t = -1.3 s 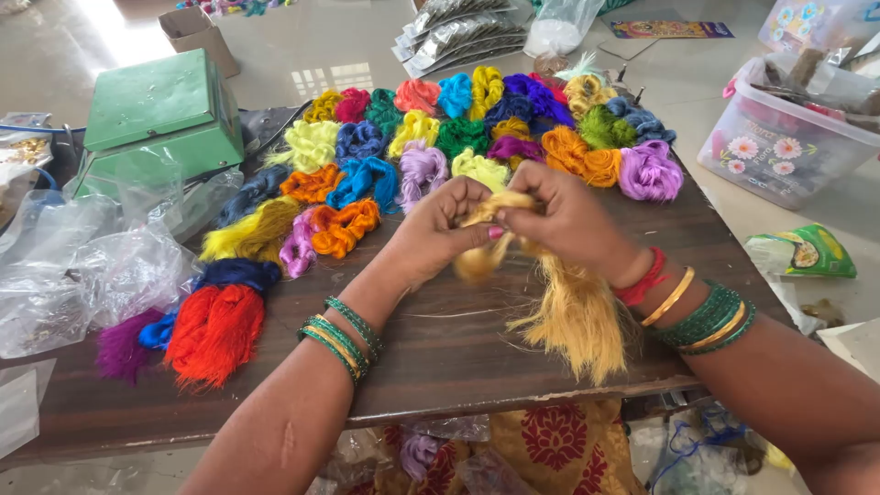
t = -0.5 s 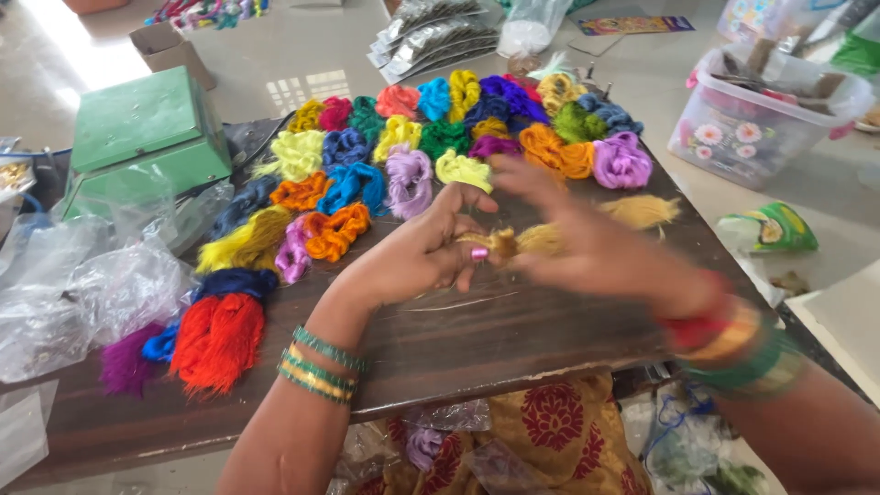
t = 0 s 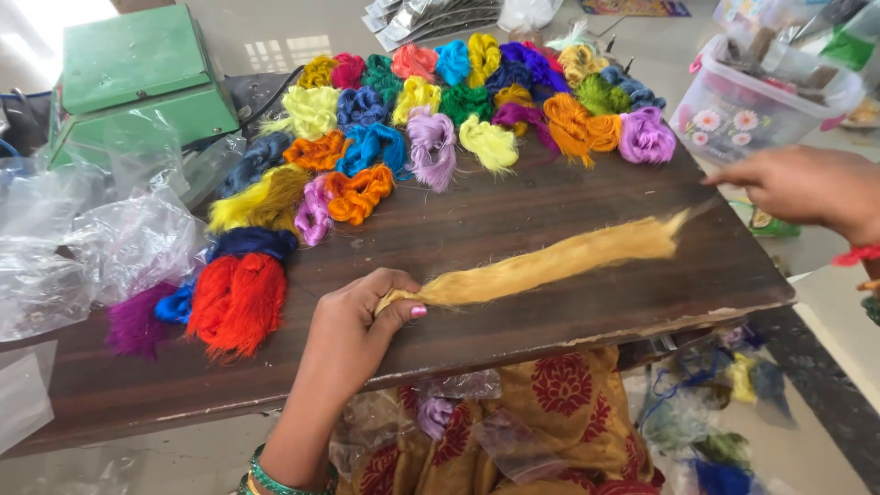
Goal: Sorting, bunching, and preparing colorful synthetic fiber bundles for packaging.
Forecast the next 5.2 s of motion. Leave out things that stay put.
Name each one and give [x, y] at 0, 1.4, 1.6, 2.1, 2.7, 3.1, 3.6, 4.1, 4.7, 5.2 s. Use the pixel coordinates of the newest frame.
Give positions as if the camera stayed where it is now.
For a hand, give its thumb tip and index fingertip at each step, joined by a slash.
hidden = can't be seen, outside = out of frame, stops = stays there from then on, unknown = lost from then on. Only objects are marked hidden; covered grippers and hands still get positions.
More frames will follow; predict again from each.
golden yellow fiber bundle: [543, 265] [550, 306] [608, 290] [589, 296] [528, 266] [568, 287] [616, 265] [551, 288] [521, 255] [543, 284]
left hand: [417, 305]/[407, 286] [466, 305]/[454, 293] [469, 309]/[454, 298] [470, 312]/[466, 301] [458, 308]/[448, 293] [438, 301]/[430, 288] [461, 323]/[452, 296] [437, 312]/[429, 290] [440, 289]/[432, 281] [438, 330]/[434, 306]
right hand: [742, 193]/[700, 184] [527, 290]/[513, 209] [487, 293]/[446, 243] [729, 254]/[723, 192] [543, 255]/[512, 240] [786, 242]/[784, 220] [475, 296]/[456, 267] [746, 240]/[730, 226] [542, 249]/[515, 228] [676, 224]/[654, 188]

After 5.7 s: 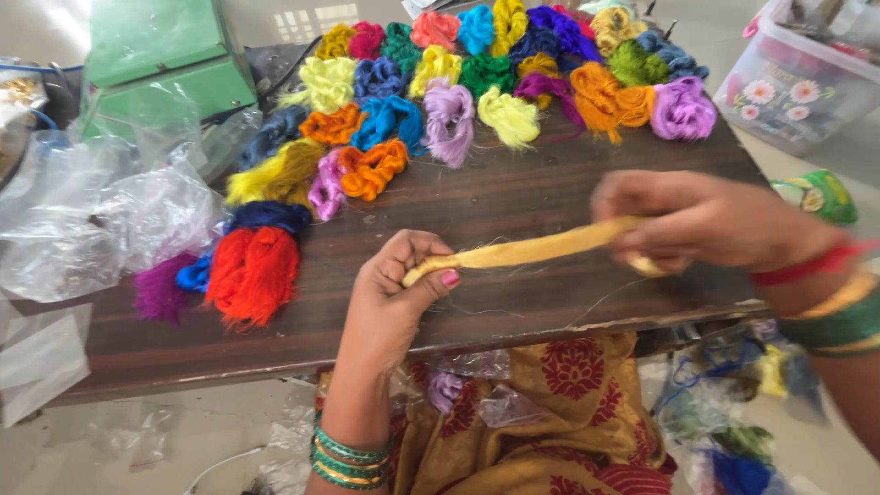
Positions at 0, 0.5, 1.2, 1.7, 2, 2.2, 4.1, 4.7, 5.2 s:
golden yellow fiber bundle: [557, 245] [553, 271] [599, 256] [616, 258] [636, 86] [524, 97] [478, 36] [422, 68] [586, 55]
left hand: [455, 276]/[448, 254] [460, 284]/[451, 263] [460, 279]/[453, 264] [559, 264]/[556, 245] outside outside outside outside unknown
right hand: [627, 241]/[608, 230] [580, 264]/[583, 233] [800, 214]/[799, 180] [602, 240]/[554, 167] [638, 123]/[623, 95] [599, 203]/[564, 211] [486, 223]/[467, 168] [655, 83]/[663, 58] [668, 156]/[631, 156]

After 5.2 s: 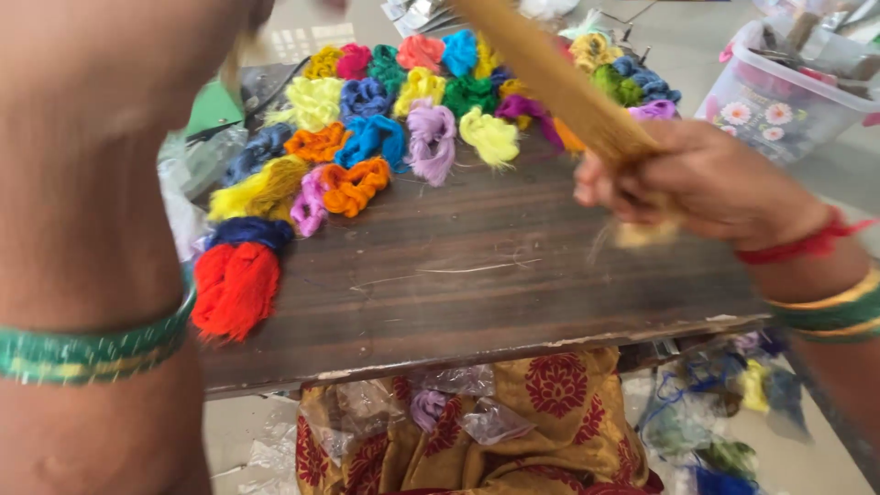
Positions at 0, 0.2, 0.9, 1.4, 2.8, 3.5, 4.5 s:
golden yellow fiber bundle: [557, 85] [522, 268] [506, 237] [495, 279] [552, 297] [553, 269] [577, 287]
right hand: [634, 180]/[600, 180] [790, 234]/[792, 239] [517, 257]/[458, 250] [792, 224]/[787, 247] [719, 258]/[703, 249] [447, 287]/[420, 250] [464, 278]/[432, 249]

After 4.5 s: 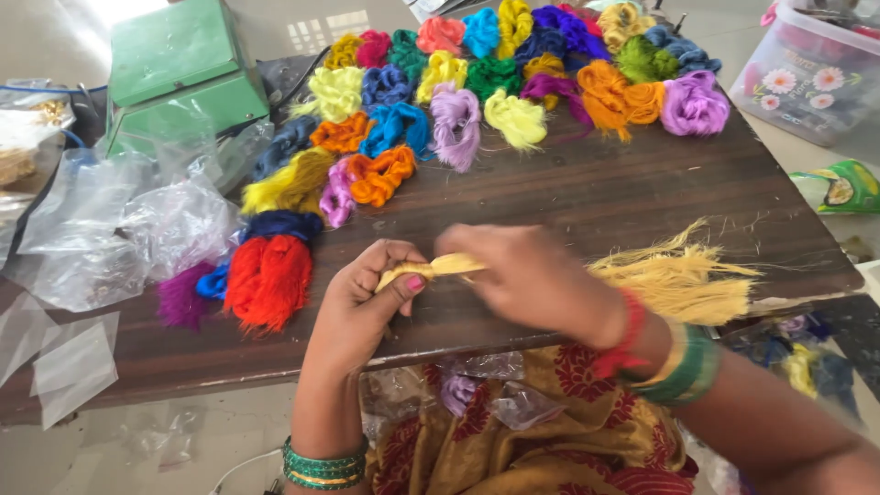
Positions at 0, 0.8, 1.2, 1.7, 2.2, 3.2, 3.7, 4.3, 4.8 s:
golden yellow fiber bundle: [605, 275] [552, 267] [578, 260] [563, 270] [550, 275] [546, 282] [534, 258] [493, 283] [550, 294]
left hand: [419, 280]/[422, 261] [426, 289]/[427, 278] [427, 291]/[432, 277] [431, 299]/[435, 291] [420, 301]/[428, 285] [424, 306]/[429, 285] [392, 293]/[396, 276] [403, 294]/[407, 275] [399, 295]/[404, 279]
right hand: [485, 269]/[451, 239] [807, 227]/[814, 193] [465, 290]/[428, 234] [743, 232]/[728, 206] [594, 226]/[568, 191] [553, 257]/[524, 233] [689, 245]/[672, 234] [483, 310]/[467, 277] [766, 283]/[723, 266]

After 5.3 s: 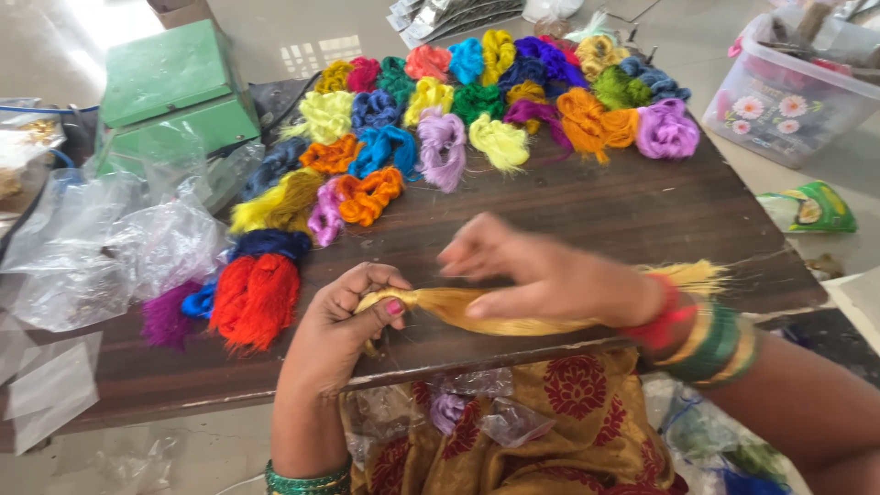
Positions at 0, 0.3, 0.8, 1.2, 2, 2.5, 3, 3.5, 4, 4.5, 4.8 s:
golden yellow fiber bundle: [529, 313] [518, 266] [527, 294] [555, 279] [516, 282] [507, 263] [541, 280] [509, 251] [545, 312] [513, 274] [532, 301]
left hand: [403, 308]/[407, 290] [399, 301]/[403, 286] [400, 306]/[403, 290] [410, 302]/[410, 287] [403, 300]/[405, 289] [393, 298]/[394, 284] [406, 314]/[410, 296] [396, 302]/[398, 288] [415, 332]/[422, 317] [413, 321]/[417, 305] [402, 325]/[406, 312]
right hand: [483, 303]/[463, 259] [598, 263]/[586, 262] [679, 231]/[673, 216] [444, 291]/[422, 263] [627, 246]/[615, 191] [581, 228]/[562, 221] [652, 224]/[629, 196] [540, 237]/[523, 237] [694, 211]/[678, 204] [548, 272]/[539, 275] [783, 244]/[770, 251]

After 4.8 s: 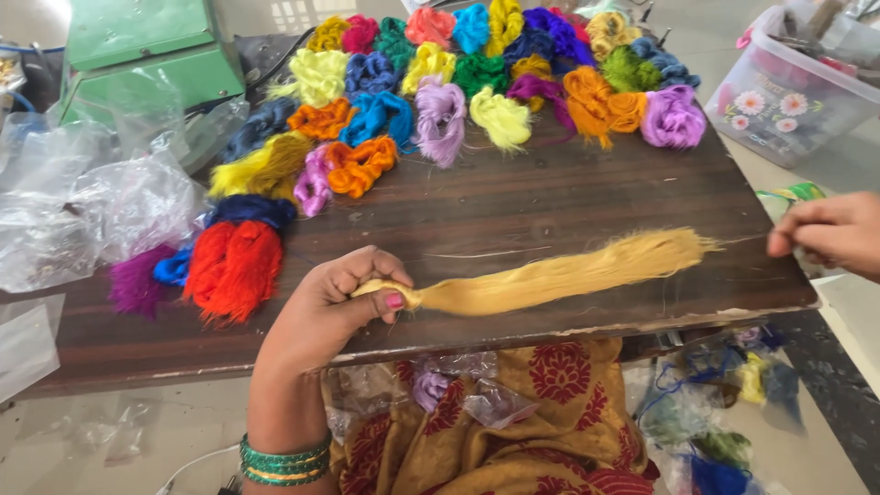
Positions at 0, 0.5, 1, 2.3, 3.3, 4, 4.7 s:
golden yellow fiber bundle: [536, 281] [566, 266] [540, 266] [562, 283] [459, 229] [486, 246] [506, 236]
left hand: [401, 298]/[406, 285] [418, 279]/[418, 261] [390, 273]/[391, 260] [406, 288]/[411, 272] [337, 275]/[327, 267] [539, 166]/[534, 192] [558, 189]/[580, 186]
right hand: [782, 238]/[769, 244] [457, 289]/[439, 229] [804, 233]/[793, 214] [756, 225]/[728, 181] [572, 200]/[569, 213] [617, 148]/[605, 138] [590, 169]/[581, 154]

